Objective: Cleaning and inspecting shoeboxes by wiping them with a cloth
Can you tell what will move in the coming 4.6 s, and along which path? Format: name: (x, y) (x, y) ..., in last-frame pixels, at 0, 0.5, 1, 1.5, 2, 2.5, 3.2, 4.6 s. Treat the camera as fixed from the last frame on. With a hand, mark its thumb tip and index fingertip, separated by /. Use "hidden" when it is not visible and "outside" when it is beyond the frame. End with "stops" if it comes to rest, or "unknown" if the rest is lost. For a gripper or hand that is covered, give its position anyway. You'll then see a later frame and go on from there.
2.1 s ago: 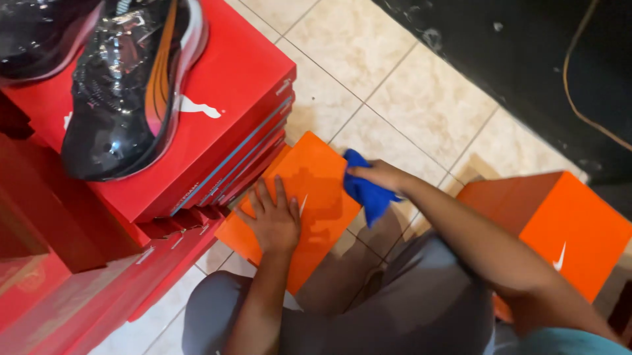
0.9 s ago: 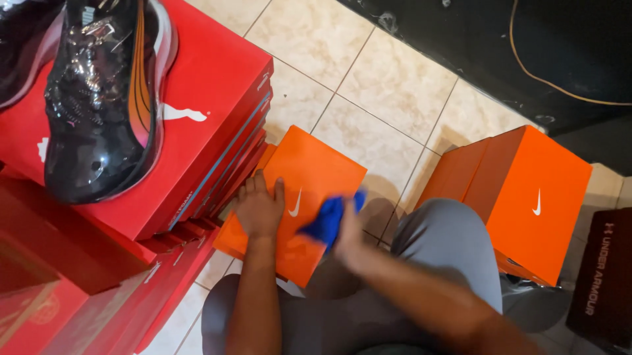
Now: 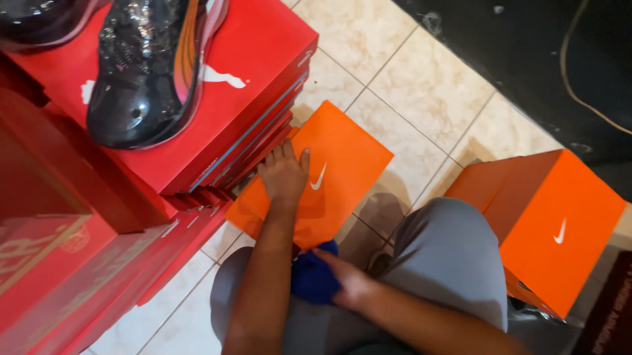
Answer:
blue cloth: (314, 274) (331, 211) (301, 244) (315, 260) (320, 256) (305, 249) (271, 230) (280, 160)
orange Nike shoebox: (312, 177) (308, 195) (329, 185) (327, 184) (332, 187) (334, 184) (298, 170) (325, 162)
left hand: (309, 148)/(285, 143) (310, 205)/(295, 177) (292, 220)/(275, 221) (295, 238)/(293, 238) (297, 225)/(293, 231) (291, 207)/(287, 210) (258, 228)/(234, 204) (244, 184)/(245, 179)
right hand: (303, 249)/(305, 257) (329, 194)/(330, 176) (340, 172)/(361, 113) (336, 167)/(364, 112) (340, 171)/(365, 114) (344, 167)/(375, 114) (365, 111)/(382, 90) (289, 231)/(269, 181)

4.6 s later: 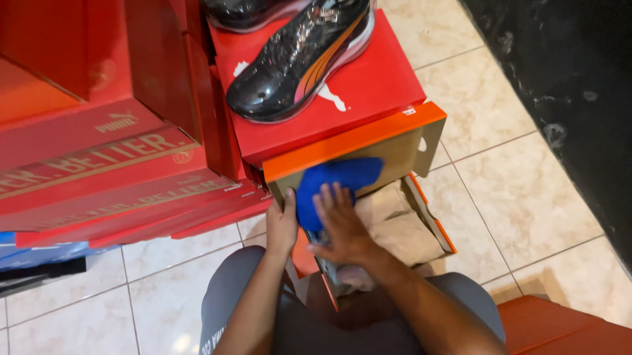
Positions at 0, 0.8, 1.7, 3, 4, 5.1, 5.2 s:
blue cloth: (332, 185) (307, 185) (354, 171) (315, 185) (349, 169) (394, 153) (344, 168)
left hand: (295, 189)/(296, 186) (279, 191)/(290, 185) (283, 192)/(289, 188) (284, 192)/(287, 185) (279, 198)/(292, 193) (289, 200)/(294, 192) (289, 198)/(293, 190)
right hand: (308, 246)/(315, 197) (305, 222)/(294, 185) (336, 211)/(340, 170) (321, 229)/(301, 197) (337, 199)/(336, 160) (366, 179)/(402, 139) (321, 207)/(335, 157)

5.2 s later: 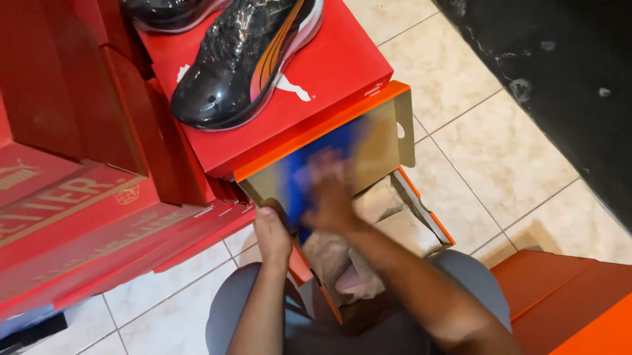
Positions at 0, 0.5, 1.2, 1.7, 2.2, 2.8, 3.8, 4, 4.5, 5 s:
blue cloth: (316, 170) (283, 191) (551, 291) (499, 219) (389, 203) outside outside outside outside outside
orange Nike shoebox: (346, 199) (340, 199) (360, 225) (350, 227) (346, 221) (571, 247) outside outside outside outside
left hand: (265, 211)/(269, 201) (256, 205)/(269, 197) (283, 234)/(291, 214) (291, 272)/(302, 234) (312, 228)/(295, 218) (466, 331)/(450, 267) outside (558, 331)/(583, 325) outside/(586, 324) outside/(591, 324)
right hand: (300, 214)/(305, 160) (286, 241)/(273, 214) (555, 308)/(569, 268) (459, 231)/(454, 197) (387, 196)/(394, 180) outside outside outside outside outside

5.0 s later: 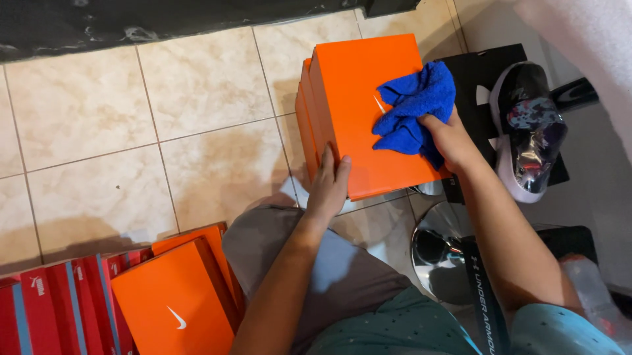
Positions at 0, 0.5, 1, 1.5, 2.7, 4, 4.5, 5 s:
blue cloth: (417, 110) (416, 98) (129, 305) (178, 343) (165, 284) outside (148, 311) (157, 260)
orange Nike shoebox: (175, 306) (175, 306) (190, 318) (192, 304) (195, 311) (194, 309) (198, 304) (194, 307)
left hand: (348, 154)/(328, 145) (291, 181)/(276, 160) (183, 351)/outside outside outside outside/(205, 350) outside/(206, 346) outside/(199, 353)
right hand: (414, 114)/(429, 97) (406, 126)/(411, 105) (180, 299)/(117, 298) outside (165, 302)/(129, 263) outside outside/(165, 311) (132, 290)/(144, 260)

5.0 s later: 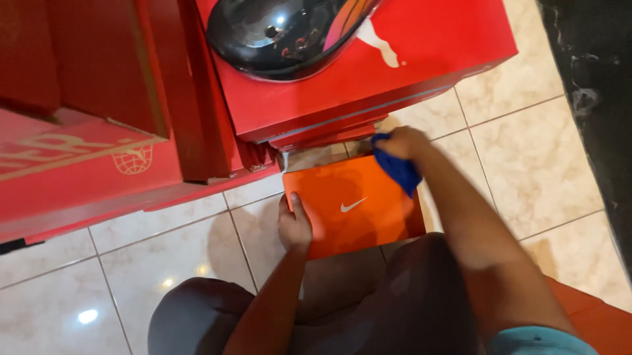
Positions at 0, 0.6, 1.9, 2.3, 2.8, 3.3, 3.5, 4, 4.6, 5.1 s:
blue cloth: (397, 166) (358, 179) (327, 222) (342, 197) (362, 190) (376, 192) (395, 184) (399, 179) (405, 170) (397, 224)
orange Nike shoebox: (353, 204) (355, 200) (364, 203) (372, 205) (376, 208) (359, 201) (354, 196) (356, 198) (361, 196) (365, 200)
left hand: (292, 194)/(287, 195) (292, 191)/(291, 192) (312, 205)/(297, 182) (312, 206)/(299, 186) (311, 181)/(301, 186) (341, 186)/(338, 169) (346, 190)/(343, 166) (350, 197)/(343, 166) (356, 196)/(352, 167) (361, 199)/(357, 172)
right hand: (373, 145)/(390, 147) (340, 189)/(347, 155) (316, 249)/(309, 209) (320, 205)/(327, 169) (342, 204)/(353, 168) (359, 208)/(365, 175) (380, 195)/(387, 158) (394, 156)/(402, 154) (395, 149)/(395, 148) (437, 214)/(394, 213)

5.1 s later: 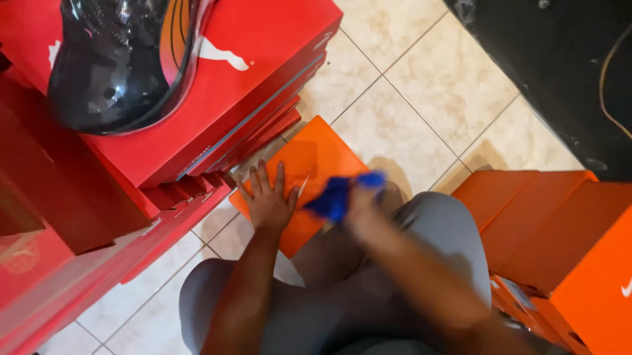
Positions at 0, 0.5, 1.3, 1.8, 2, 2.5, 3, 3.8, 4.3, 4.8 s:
blue cloth: (339, 196) (342, 185) (308, 235) (344, 207) (288, 166) (251, 180) (254, 166) (231, 184) (253, 154) (234, 179)
orange Nike shoebox: (300, 185) (305, 178) (306, 179) (286, 215) (251, 220) (237, 208) (234, 201) (247, 187) (257, 173) (266, 168)
left hand: (296, 187)/(280, 163) (299, 182)/(281, 158) (300, 185)/(283, 160) (242, 205)/(250, 186) (169, 241)/(178, 199) (175, 216)/(165, 197) (182, 219)/(167, 187) (194, 201)/(178, 173) (202, 197)/(182, 169) (209, 192)/(189, 167)
right hand: (371, 171)/(333, 187) (383, 169)/(356, 156) (315, 201)/(293, 191) (382, 185)/(362, 168) (314, 148)/(305, 121) (247, 177)/(267, 154) (240, 164)/(261, 145) (185, 214)/(189, 171) (233, 156)/(267, 126) (207, 187)/(236, 158)

